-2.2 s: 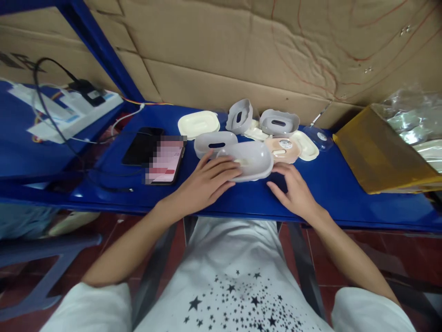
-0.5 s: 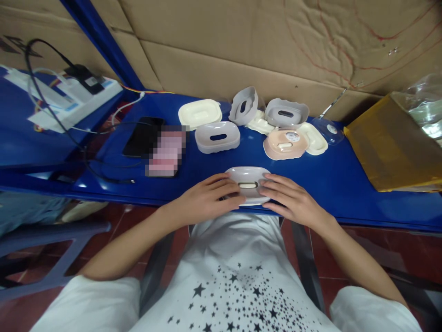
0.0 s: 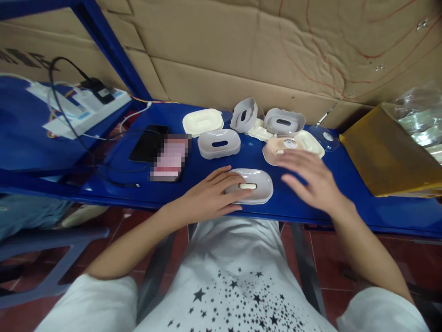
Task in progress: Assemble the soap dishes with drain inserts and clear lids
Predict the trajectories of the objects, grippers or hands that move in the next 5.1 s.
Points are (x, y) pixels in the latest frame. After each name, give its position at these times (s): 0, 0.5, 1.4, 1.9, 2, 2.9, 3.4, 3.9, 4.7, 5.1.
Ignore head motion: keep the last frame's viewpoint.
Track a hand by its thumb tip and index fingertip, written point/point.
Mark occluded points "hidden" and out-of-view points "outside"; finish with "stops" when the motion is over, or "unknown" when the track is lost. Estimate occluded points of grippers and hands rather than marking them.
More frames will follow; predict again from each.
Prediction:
gray slotted soap dish insert: (249, 185) (248, 181) (245, 181) (240, 182) (241, 183) (246, 182) (248, 183) (248, 182) (247, 179) (252, 155)
cream soap dish base: (248, 186) (249, 182) (246, 182) (240, 181) (241, 182) (247, 182) (248, 183) (248, 183) (247, 180) (252, 156)
clear lid with sticker: hidden hidden (257, 114) (250, 180) (251, 169) (247, 178) (249, 178) (249, 178) (248, 175) (254, 151)
left hand: (241, 205)/(250, 195) (242, 198)/(249, 192) (237, 193)/(244, 178) (239, 207)/(247, 189) (237, 194)/(245, 179) (240, 195)/(247, 184) (241, 195)/(252, 183) (240, 195)/(253, 182) (236, 187)/(248, 170) (221, 167)/(223, 145)
right hand: (279, 178)/(268, 165) (258, 135)/(254, 122) (265, 107)/(253, 108) (269, 181)/(271, 150) (268, 195)/(271, 157) (261, 198)/(258, 178) (263, 198)/(260, 175) (265, 197)/(263, 173) (267, 194)/(251, 183) (259, 173)/(252, 155)

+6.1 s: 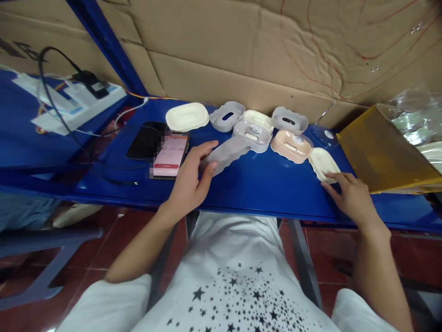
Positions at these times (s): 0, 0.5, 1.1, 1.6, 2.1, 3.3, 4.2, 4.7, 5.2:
gray slotted soap dish insert: (225, 155) (226, 171) (224, 165) (220, 159) (247, 168) (259, 186) (242, 177) (249, 185) (253, 186)
cream soap dish base: (325, 166) (272, 189) (276, 180) (264, 191) (256, 188) (259, 187) (242, 178) (249, 186) (254, 186)
clear lid with sticker: (325, 136) (325, 136) (325, 136) (325, 136) (325, 136) (325, 136) (326, 138) (334, 168) (263, 184)
left hand: (216, 164)/(218, 143) (210, 151)/(218, 153) (216, 159)/(220, 149) (213, 157)/(218, 149) (230, 182)/(240, 184) (247, 203)/(252, 199) (236, 192)/(233, 187) (239, 200)/(239, 197) (241, 203)/(246, 185)
right hand: (323, 183)/(325, 175) (289, 210)/(283, 202) (292, 160)/(288, 170) (284, 204)/(275, 203) (269, 203)/(283, 171) (274, 207)/(271, 198) (316, 144)/(329, 141) (328, 179)/(340, 168) (267, 206)/(269, 183)

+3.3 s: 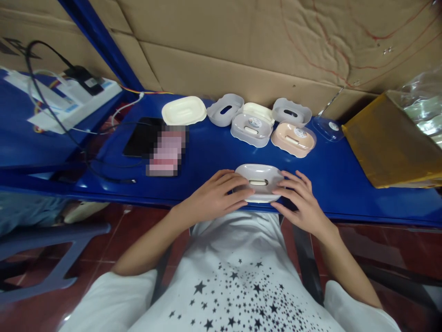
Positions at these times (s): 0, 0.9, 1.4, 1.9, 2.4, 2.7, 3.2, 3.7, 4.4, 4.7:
gray slotted soap dish insert: (258, 183) (240, 173) (244, 182) (248, 183) (242, 183) (242, 182) (245, 183) stops
cream soap dish base: (258, 184) (240, 174) (247, 182) stops
clear lid with sticker: (328, 128) (329, 131) (338, 162) (261, 181) (250, 179) stops
left hand: (247, 200)/(252, 196) (235, 189)/(232, 184) (238, 197)/(238, 194) (240, 200)/(245, 182) (238, 200)/(242, 188) (239, 201)/(241, 188) (237, 199)/(241, 189) (240, 198)/(239, 190) (237, 195)/(240, 188) (238, 196)/(242, 187)
right hand: (274, 204)/(271, 195) (319, 138)/(333, 134) (332, 174)/(344, 162) (267, 203)/(269, 180) (259, 204)/(256, 178) (268, 201)/(264, 177) (268, 201)/(265, 182) (264, 201)/(259, 181) (263, 199)/(262, 175) (264, 198)/(262, 175)

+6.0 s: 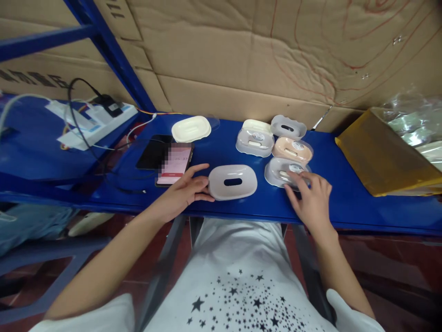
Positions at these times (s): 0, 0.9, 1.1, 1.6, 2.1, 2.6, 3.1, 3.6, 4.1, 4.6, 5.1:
gray slotted soap dish insert: (287, 174) (331, 166) stops
gray slotted soap dish insert: (233, 182) (250, 170) (258, 181) (276, 176) (247, 182) (249, 185) (246, 190) stops
cream soap dish base: (285, 175) (330, 167) stops
cream soap dish base: (191, 129) (213, 132) (234, 154) (249, 185) (247, 183) (248, 184) (245, 189) stops
clear lid with sticker: (289, 170) (334, 162) stops
clear lid with sticker: (211, 123) (211, 123) (211, 123) (211, 123) (211, 123) (211, 123) (217, 145) (225, 155) (231, 154) (250, 187) (246, 188)
left hand: (208, 180)/(211, 166) (211, 145)/(213, 137) (230, 167)/(231, 160) (245, 200)/(256, 180) (234, 196)/(238, 189) (238, 199)/(238, 193) (236, 206)/(236, 199) (235, 206)/(236, 200) (237, 211)/(237, 204) (237, 211)/(245, 191) (235, 211)/(240, 195)
right hand: (287, 187)/(287, 173) (260, 177)/(253, 166) (266, 202)/(263, 188) (286, 197)/(281, 182) (262, 200)/(255, 188) (253, 136)/(243, 130) (212, 153)/(204, 133) (232, 168)/(220, 149) (237, 171)/(231, 151) (271, 206)/(269, 187) (262, 210)/(257, 194)

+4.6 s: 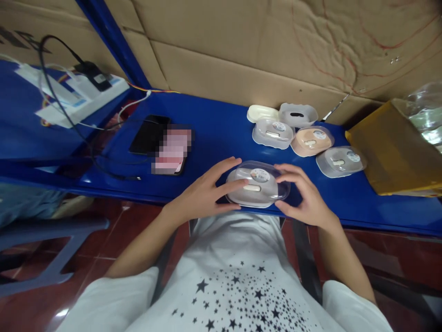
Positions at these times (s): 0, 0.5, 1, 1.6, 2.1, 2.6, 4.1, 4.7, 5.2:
gray slotted soap dish insert: (253, 188) (251, 186) (249, 187) (249, 186) (228, 136) (223, 116) stops
gray slotted soap dish insert: (298, 114) (298, 114) (298, 114) (298, 114) (298, 114) (298, 114) (292, 134) (277, 173) (269, 169)
cream soap dish base: (253, 188) (251, 186) (249, 187) (249, 187) (229, 137) hidden (224, 118) stops
cream soap dish base: (263, 113) (263, 113) (263, 113) (263, 113) (263, 113) (269, 114) (235, 178) (231, 180) (231, 161)
clear lid with sticker: (258, 181) (252, 182) (249, 183) (249, 182) (228, 131) (223, 111) stops
left hand: (239, 203)/(249, 183) (237, 204)/(244, 187) (236, 203)/(238, 190) (236, 199)/(240, 192) (226, 159)/(229, 135) (260, 123)/(272, 116) (233, 196)/(237, 164) (224, 197)/(228, 163) (223, 154)/(222, 144)
right hand: (276, 200)/(276, 180) (266, 204)/(261, 187) (262, 208)/(256, 192) (262, 205)/(257, 188) (318, 175)/(326, 158) (281, 159)/(279, 136) (318, 134)/(313, 139) (286, 194)/(284, 171) (278, 188)/(273, 173)

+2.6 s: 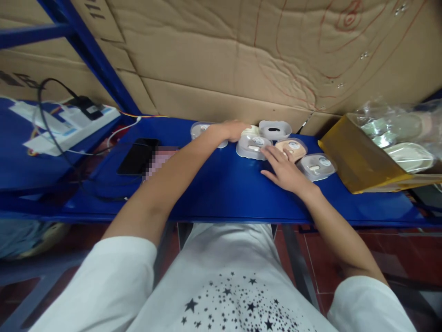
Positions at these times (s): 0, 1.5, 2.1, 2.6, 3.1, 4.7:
gray slotted soap dish insert: (275, 129) (268, 148) (260, 183) (252, 180) (244, 185) (235, 192)
cream soap dish base: (249, 132) (221, 191) (216, 192) (216, 175) (232, 200) (233, 193)
left hand: (243, 140)/(253, 132) (221, 208)/(223, 177) (212, 210)/(214, 177) (208, 169)/(208, 160) (224, 201)/(225, 170) (222, 210)/(225, 191)
right hand: (263, 169)/(259, 150) (286, 147)/(285, 150) (270, 201)/(266, 180) (261, 197)/(256, 183) (257, 200)/(248, 189) (264, 149)/(265, 131)

